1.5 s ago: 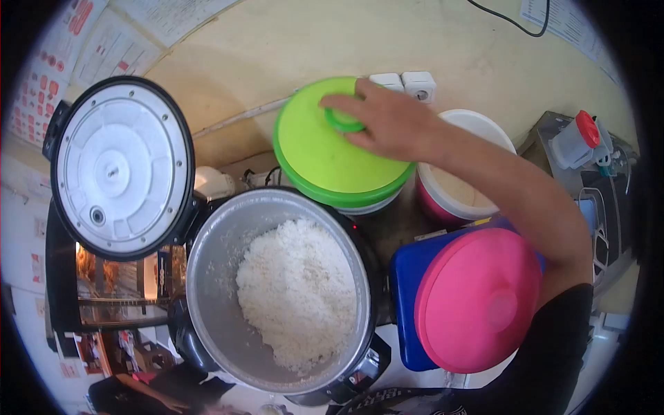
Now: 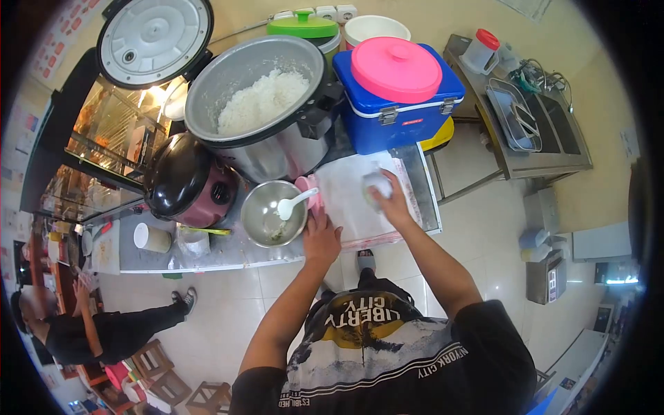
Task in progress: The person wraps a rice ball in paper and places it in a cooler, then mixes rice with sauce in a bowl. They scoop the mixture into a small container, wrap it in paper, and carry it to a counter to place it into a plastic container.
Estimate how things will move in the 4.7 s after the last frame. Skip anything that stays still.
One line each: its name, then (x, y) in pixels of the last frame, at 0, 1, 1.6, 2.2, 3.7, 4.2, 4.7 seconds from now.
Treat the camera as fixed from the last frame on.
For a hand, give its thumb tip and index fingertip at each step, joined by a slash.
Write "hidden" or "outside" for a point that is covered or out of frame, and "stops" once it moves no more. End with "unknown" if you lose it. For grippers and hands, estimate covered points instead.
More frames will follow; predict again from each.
small clear plastic cup: (377, 188) (392, 163) (416, 168) stops
rice ball: (375, 194) (400, 183) (400, 183) (400, 183) hidden (366, 214) (378, 201)
white wrapping paper sheet: (358, 197) (358, 197) (360, 198) (364, 221) (359, 220) (372, 212) (371, 207)
left hand: (341, 229)/(327, 214) (352, 235)/(352, 231) (355, 232)/(350, 224) (341, 220)/(337, 229) (375, 223)/(369, 205) (352, 224)/(350, 216) (353, 206)/(351, 201)
right hand: (372, 188)/(379, 171) (386, 171)/(398, 154) (402, 214)/(402, 211) (399, 203)/(403, 204) (391, 233)/(380, 218) (394, 215)/(393, 209) (385, 203)/(387, 194)

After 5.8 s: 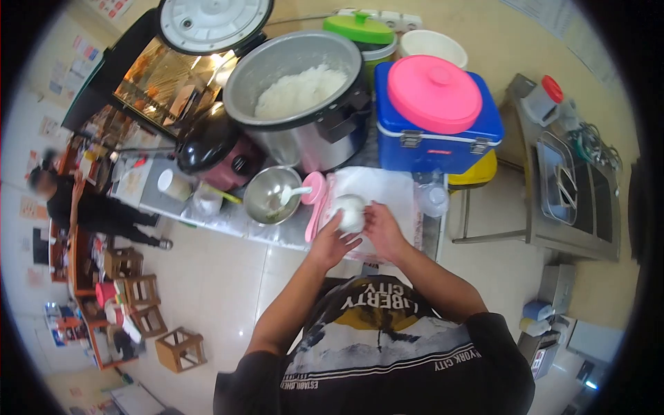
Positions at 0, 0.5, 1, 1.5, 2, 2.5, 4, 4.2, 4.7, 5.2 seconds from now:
rice ball: (350, 214) (226, 226) (248, 202) (248, 202) (248, 202) (248, 202) hidden hidden hidden hidden
white wrapping paper sheet: (350, 214) (226, 226) (248, 202) (248, 202) (248, 202) (248, 202) hidden hidden hidden hidden
pink round lid: (435, 92) (430, 93) (487, 240) (386, 222) (383, 218) (455, 229) (452, 90) stops
blue cooler lid: (438, 109) (438, 109) (438, 109) (455, 60) (434, 39) (443, 91) (436, 107) stops
steel bowl with green residue: (273, 195) (273, 195) (273, 195) (273, 195) (273, 195) (273, 195) (287, 295) (285, 264) (312, 204) (312, 206)
white rice spoon: (292, 193) (292, 193) (292, 193) (292, 193) (292, 193) hidden (292, 299) (289, 269) (317, 208) (315, 207)
steel bowl with orange residue: (328, 238) (328, 238) (328, 238) (328, 238) (328, 238) (328, 238) (328, 238) (328, 238) (328, 238) (348, 234)
yellow-stained rice spoon: hidden hidden hidden hidden hidden hidden (332, 241) (332, 241) (343, 239) (353, 236)
small sauce-stained plastic cup: hidden hidden hidden hidden hidden hidden (321, 239) (321, 239) (330, 236) (338, 233)
left hand: (338, 213)/(350, 212) (226, 222)/(224, 225) (359, 171)/(353, 150) (421, 53)/(434, 41) outside (413, 113)/(417, 101) (275, 324)/(278, 326) (286, 338)/(285, 342) (300, 337)/(294, 340) (305, 336)/(298, 340)
right hand: (373, 204)/(358, 207) (431, 74)/(436, 61) (502, 226)/(509, 218) (382, 218)/(387, 205) (374, 217)/(378, 197) (481, 216)/(482, 204) (305, 310)/(304, 309) (296, 277)/(296, 276) (310, 211)/(311, 213) (357, 248)/(364, 244)

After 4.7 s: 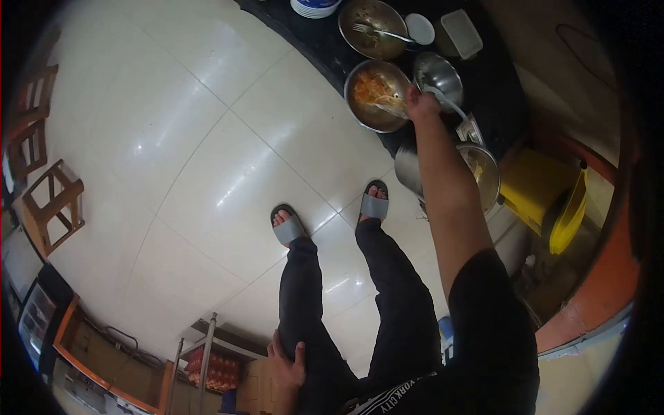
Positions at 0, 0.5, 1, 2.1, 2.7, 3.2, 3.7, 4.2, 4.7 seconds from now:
steel bowl with orange residue: (475, 178) (456, 181) (453, 234) hidden hidden hidden hidden hidden hidden
yellow-stained rice spoon: (462, 194) (457, 189) (463, 239) hidden hidden hidden hidden hidden hidden
small sauce-stained plastic cup: (457, 178) (451, 171) (451, 234) hidden hidden hidden (591, 296) (604, 322) (604, 322)
left hand: (303, 342)/(276, 330) (316, 345)/(288, 334) (317, 379)/(290, 353) unknown
right hand: (420, 85)/(414, 86) (460, 218)/(467, 220) (470, 275)/(466, 270) unknown

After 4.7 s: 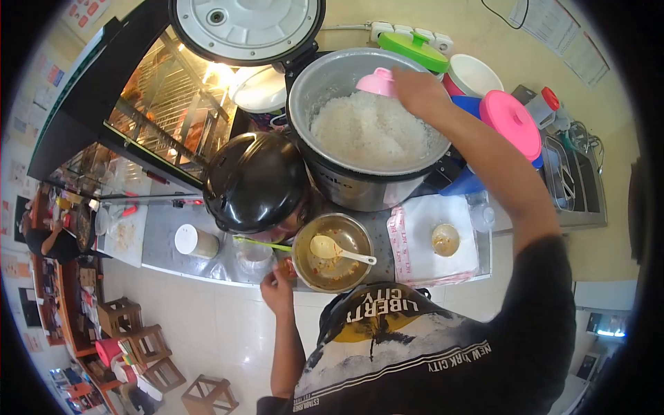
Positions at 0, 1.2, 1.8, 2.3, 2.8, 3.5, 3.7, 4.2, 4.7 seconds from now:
pink plastic scoop: (378, 83) (365, 144) (348, 242) (393, 161) (364, 94) (369, 156) (363, 154) (327, 134) (356, 135)
clear plastic bag of small cups: (252, 256) (244, 263) (249, 258) (247, 261) (239, 262) stops
left hand: (279, 266)/(275, 274) (237, 265)/(237, 258) (241, 255)/(236, 256) (254, 263)/(229, 268) (281, 287)/(253, 288) (280, 310)/(268, 308) (287, 332)/(276, 334) (290, 333)/(283, 338) (294, 328)/(286, 332)
right hand: (403, 85)/(400, 76) (393, 147)/(398, 144) (375, 252)/(368, 241) (419, 195)/(416, 163) (378, 96)/(378, 91) (388, 148)/(396, 143) (380, 144)/(393, 144) (349, 138)/(358, 138) (382, 136)/(385, 140)

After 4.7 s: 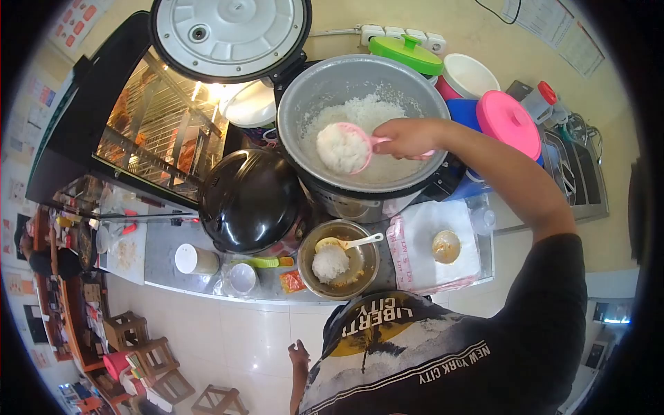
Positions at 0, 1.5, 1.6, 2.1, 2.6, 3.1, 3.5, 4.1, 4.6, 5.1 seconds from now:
orange sauce sachet: (293, 280) (293, 280) (293, 282) (289, 287) (357, 312) (415, 295) (401, 338) (384, 414) outside outside
pink plastic scoop: (350, 147) (377, 133) (377, 133) (377, 133) (377, 133) (377, 133) (377, 133) hidden hidden hidden
left hand: (299, 338)/(291, 342) (289, 295)/(278, 293) (287, 292)/(278, 292) (283, 301)/(283, 302) (357, 324)/(357, 307) (419, 299)/(414, 294) (403, 339)/(403, 336) outside outside outside
right hand: (376, 151)/(380, 153) (395, 190)/(396, 170) (393, 250)/(388, 238) (342, 311)/(343, 297) (364, 320)/(373, 315) (437, 300)/(435, 299) (447, 296)/(450, 297) (407, 359)/(411, 351) (345, 374)/(346, 365) (279, 347)/(285, 337)

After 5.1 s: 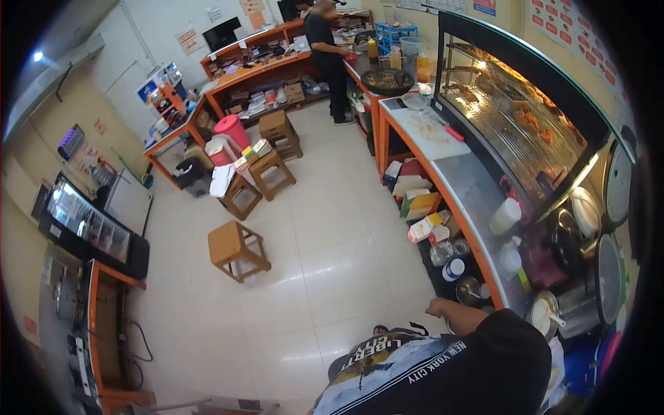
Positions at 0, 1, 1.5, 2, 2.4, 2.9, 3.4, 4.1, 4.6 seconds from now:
orange sauce sachet: (316, 343) (297, 159) (297, 118) (297, 90) (315, 100) (356, 115) (392, 163) (482, 284) (525, 335)
metal scissors: hidden hidden (366, 59) (373, 66) (349, 59) (353, 101) (376, 147) (484, 290) (538, 354)
left hand: (325, 384)/(325, 387) (298, 159)/(296, 164) (300, 158)/(299, 160) (298, 92)/(298, 92) (317, 100)/(316, 102) (358, 112)/(360, 115) (393, 160)/(394, 166) (483, 284)/(481, 290) (527, 337)/(525, 341)
right hand: (424, 314)/(434, 315) (399, 205)/(400, 213) (348, 76)/(350, 78) (371, 72)/(375, 74) (349, 70)/(350, 73) (349, 114)/(354, 120) (363, 163)/(366, 186) (452, 293)/(444, 327) (510, 356)/(504, 378)

